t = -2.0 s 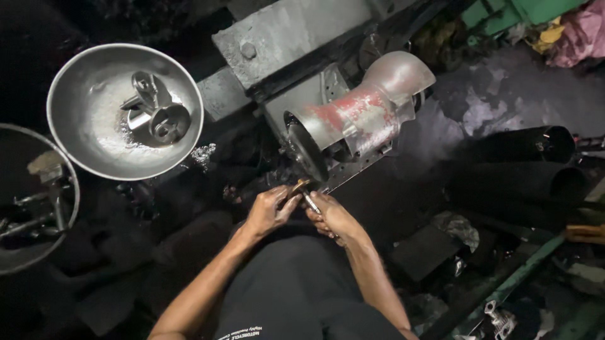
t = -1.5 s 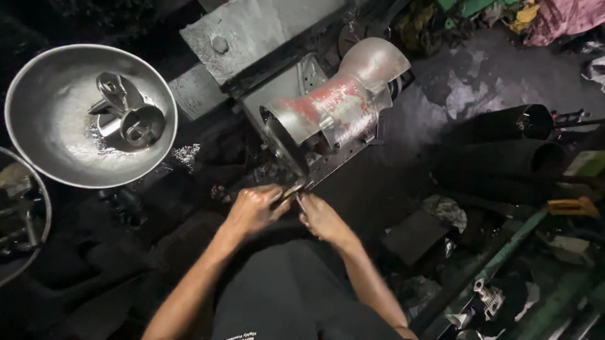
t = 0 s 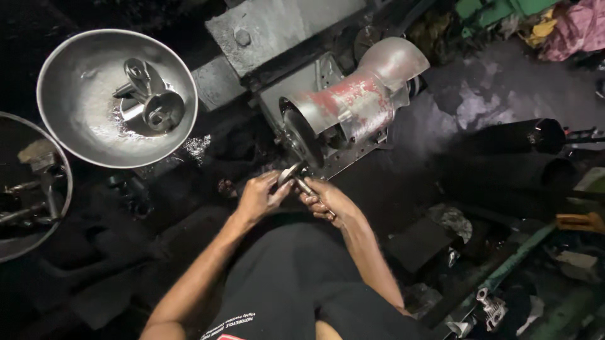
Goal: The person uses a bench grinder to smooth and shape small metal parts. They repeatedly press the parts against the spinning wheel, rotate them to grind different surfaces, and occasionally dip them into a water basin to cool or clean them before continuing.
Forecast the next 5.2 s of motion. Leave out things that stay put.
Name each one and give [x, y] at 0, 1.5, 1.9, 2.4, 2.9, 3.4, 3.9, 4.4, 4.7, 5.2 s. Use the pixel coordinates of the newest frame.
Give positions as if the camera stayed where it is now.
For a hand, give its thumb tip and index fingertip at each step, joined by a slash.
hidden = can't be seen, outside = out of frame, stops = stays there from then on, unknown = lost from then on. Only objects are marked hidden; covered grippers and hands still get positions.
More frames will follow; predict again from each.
steel crankshaft half (disc with shaft): [298, 179] [302, 183] [303, 182] [304, 183] [298, 184] [313, 190] [311, 172] stops
left hand: [292, 185]/[285, 181] [301, 178]/[287, 179] [295, 189]/[291, 178] [302, 175]/[292, 176] [291, 191]/[287, 190] [311, 182]/[314, 183] [298, 159]/[317, 167] [302, 157]/[309, 166] [302, 155]/[311, 165] [305, 160]/[310, 167]
right hand: [311, 180]/[307, 194] [312, 183]/[310, 198] [310, 180]/[304, 192] [311, 180]/[307, 195] [309, 185]/[304, 200] [330, 191]/[328, 186] [322, 176]/[326, 160] [317, 174]/[321, 164] stops

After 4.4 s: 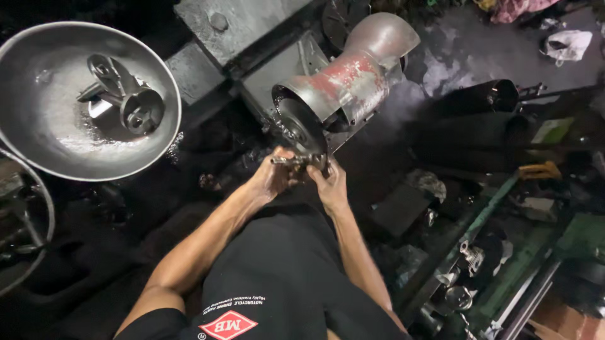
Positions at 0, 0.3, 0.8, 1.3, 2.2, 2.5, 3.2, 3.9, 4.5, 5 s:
steel crankshaft half (disc with shaft): [302, 163] [297, 166] [297, 166] [300, 165] [314, 164] [316, 168] [303, 164] [306, 163] [297, 163] [299, 157]
left hand: [291, 153]/[299, 161] [290, 150]/[300, 159] [294, 155]/[300, 161] [295, 155]/[302, 158] [309, 161]/[317, 160] [312, 174]/[313, 170] [299, 159]/[307, 159] [297, 161]/[304, 161] [293, 154]/[304, 160] [294, 150]/[306, 155]
right hand: [309, 168]/[312, 157] [312, 168]/[314, 156] [311, 168]/[312, 158] [313, 166]/[314, 154] [324, 161]/[321, 155] [323, 167]/[321, 158] [315, 161]/[314, 152] [315, 163]/[315, 149] stops

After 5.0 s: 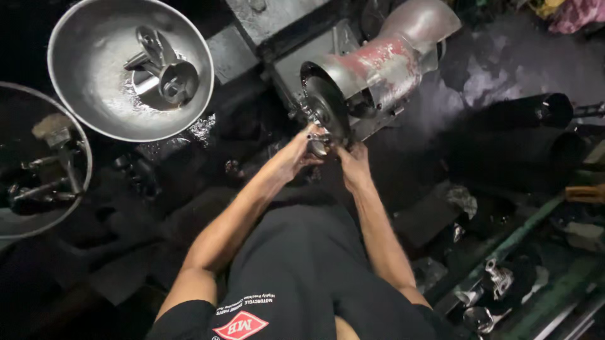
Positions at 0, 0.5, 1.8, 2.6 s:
steel crankshaft half (disc with shaft): [320, 143] [321, 152] [322, 156] [322, 149]

